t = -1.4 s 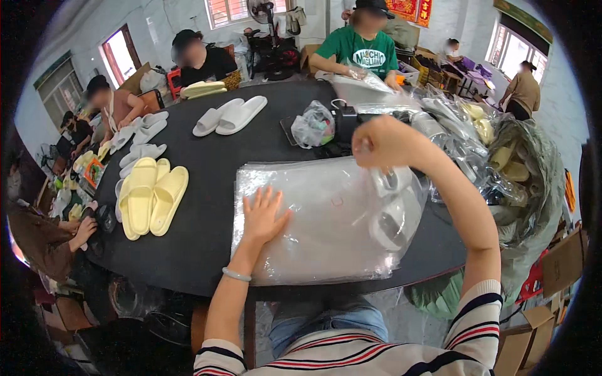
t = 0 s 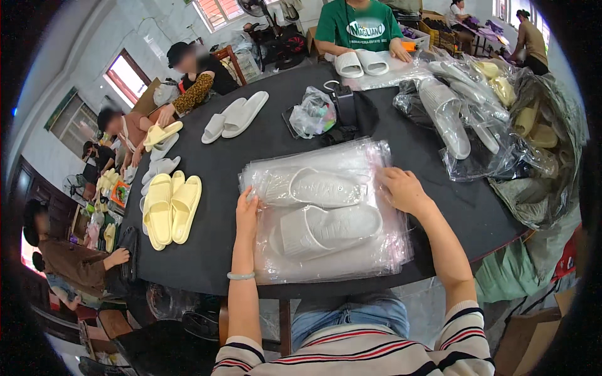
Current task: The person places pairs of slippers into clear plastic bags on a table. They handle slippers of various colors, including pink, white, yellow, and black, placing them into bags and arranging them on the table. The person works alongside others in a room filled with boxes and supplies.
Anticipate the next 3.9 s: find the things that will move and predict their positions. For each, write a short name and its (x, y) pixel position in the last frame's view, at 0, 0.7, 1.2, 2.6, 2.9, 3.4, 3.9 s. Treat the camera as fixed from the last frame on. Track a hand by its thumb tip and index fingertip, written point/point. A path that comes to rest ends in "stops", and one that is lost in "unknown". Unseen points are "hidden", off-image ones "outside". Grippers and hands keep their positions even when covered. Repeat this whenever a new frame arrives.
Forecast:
pair of light grey slippers: (320, 209) (318, 206) (384, 205) (427, 201) (489, 191) (316, 213) (318, 214)
clear plastic bag: (322, 209) (315, 209) (313, 210) (310, 216) stops
left hand: (256, 196)/(253, 186) (263, 197)/(256, 185) (264, 196)/(260, 183) (295, 206)/(288, 187) (301, 214)/(292, 193) (271, 203)/(269, 191) (278, 201)/(274, 191)
right hand: (381, 192)/(378, 179) (313, 215)/(304, 199) (410, 204)/(404, 196) (443, 191)/(439, 191) (486, 162)/(481, 155) (323, 197)/(318, 178) (324, 194)/(320, 184)

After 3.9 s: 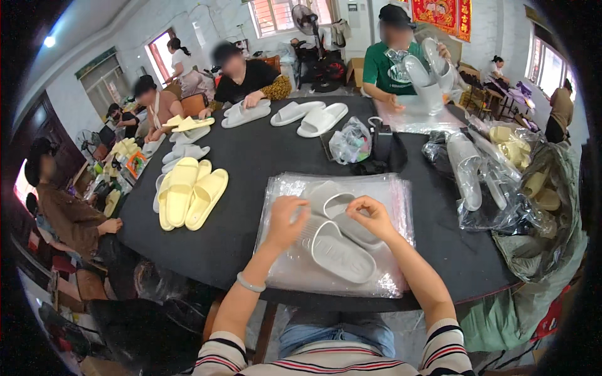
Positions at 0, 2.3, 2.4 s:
pair of light grey slippers: (340, 233) (160, 182) (159, 182)
left hand: (308, 213)/(307, 203) (191, 195)/(184, 179) (189, 194)/(182, 179)
right hand: (350, 217)/(349, 207) (385, 213)/(383, 211) (385, 213)/(383, 212)

